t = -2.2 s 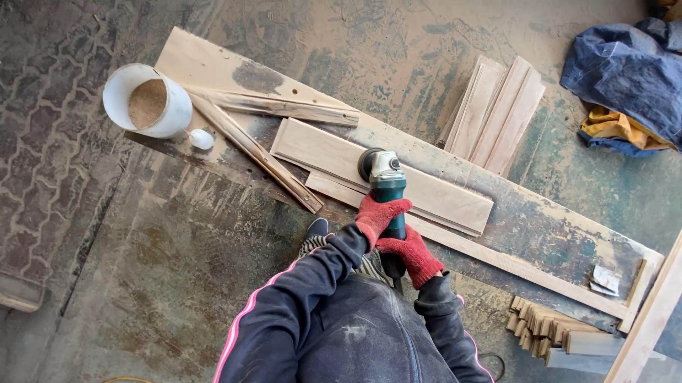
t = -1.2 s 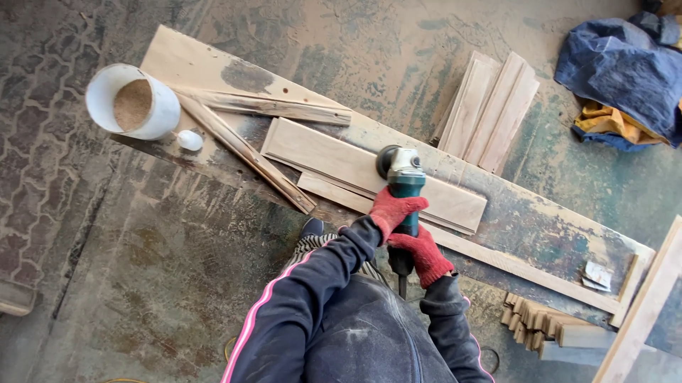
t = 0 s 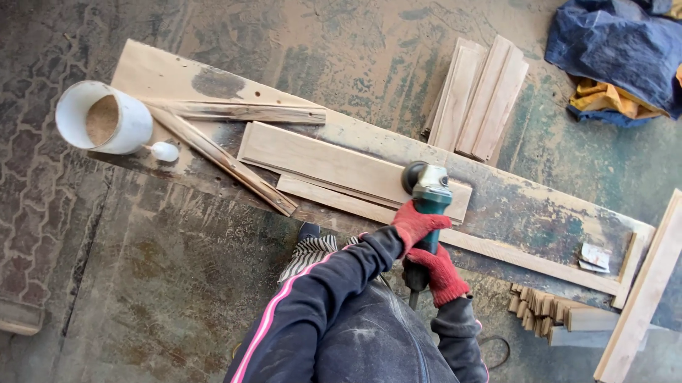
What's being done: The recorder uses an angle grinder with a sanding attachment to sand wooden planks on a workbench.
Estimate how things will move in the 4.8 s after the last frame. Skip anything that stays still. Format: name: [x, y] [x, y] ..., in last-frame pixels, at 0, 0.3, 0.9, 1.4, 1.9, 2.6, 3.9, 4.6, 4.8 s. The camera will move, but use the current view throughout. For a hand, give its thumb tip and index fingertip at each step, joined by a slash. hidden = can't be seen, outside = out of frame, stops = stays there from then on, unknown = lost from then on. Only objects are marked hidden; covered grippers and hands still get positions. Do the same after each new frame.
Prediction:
teal angle grinder with sanding disc: [429, 209] [432, 210] [339, 191] [406, 206] [355, 193] [434, 217] [458, 231] [459, 223] [460, 224]
left hand: [450, 225]/[433, 208] [454, 227]/[436, 210] [361, 192]/[345, 189] [428, 218]/[410, 207] [377, 197]/[360, 192] [457, 234]/[441, 218] [481, 253]/[462, 233] [479, 243]/[462, 225] [480, 244]/[464, 226]
right hand: [401, 259]/[410, 246] [403, 259]/[411, 247] [330, 247]/[341, 229] [385, 259]/[394, 246] [346, 249]/[356, 230] [407, 264]/[415, 252] [425, 275]/[432, 263] [427, 266]/[434, 257] [424, 265]/[430, 256]

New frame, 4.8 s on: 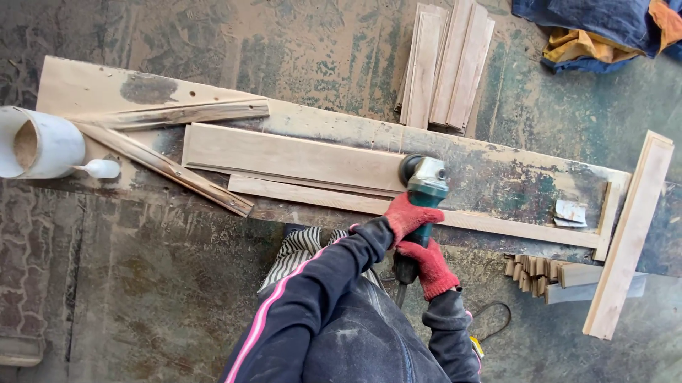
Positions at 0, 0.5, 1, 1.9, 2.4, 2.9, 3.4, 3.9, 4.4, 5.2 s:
teal angle grinder with sanding disc: [423, 201] [416, 202] [426, 195] [425, 206] [369, 213] [412, 226] [389, 211] [382, 214] [394, 218] [399, 213]
left hand: [445, 218]/[429, 202] [439, 219]/[422, 203] [447, 212]/[429, 196] [449, 224]/[429, 208] [394, 223]/[375, 210] [433, 243]/[415, 223] [414, 220]/[395, 207] [408, 223]/[388, 210] [415, 228]/[397, 214] [423, 222]/[404, 210]
right hand: [393, 250]/[401, 239] [393, 254]/[400, 241] [399, 248]/[406, 234] [403, 263]/[409, 246] [357, 270]/[364, 251] [390, 281]/[395, 263] [378, 268]/[385, 250] [373, 274]/[378, 252] [380, 280]/[387, 261] [390, 271]/[394, 250]

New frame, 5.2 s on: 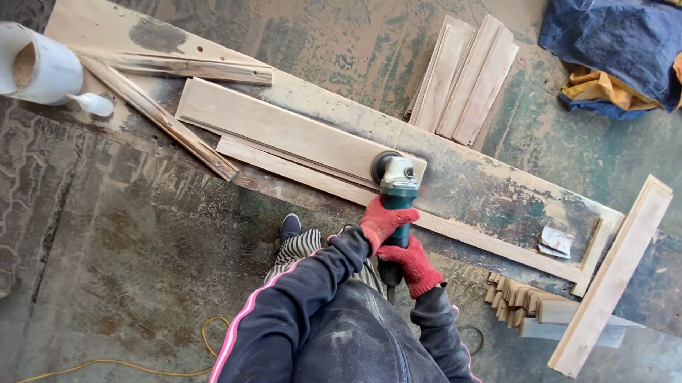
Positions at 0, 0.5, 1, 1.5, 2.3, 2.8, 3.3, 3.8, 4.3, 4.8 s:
teal angle grinder with sanding disc: [396, 202] [395, 207] [412, 208] [419, 213] [389, 197] [400, 202] [419, 207] [340, 185] [372, 198] [292, 159]
left hand: [418, 215]/[402, 202] [417, 222]/[400, 207] [433, 225]/[416, 208] [436, 231]/[420, 213] [410, 209]/[396, 194] [416, 214]/[401, 200] [441, 226]/[423, 208] [363, 191]/[347, 182] [389, 215]/[379, 197] [315, 170]/[306, 160]
right hand: [376, 256]/[384, 237] [375, 261]/[382, 243] [384, 260]/[392, 244] [390, 266]/[395, 251] [367, 249]/[375, 230] [377, 254]/[386, 239] [390, 259]/[398, 244] [322, 242]/[333, 223] [342, 245]/[353, 233] [266, 212]/[283, 195]

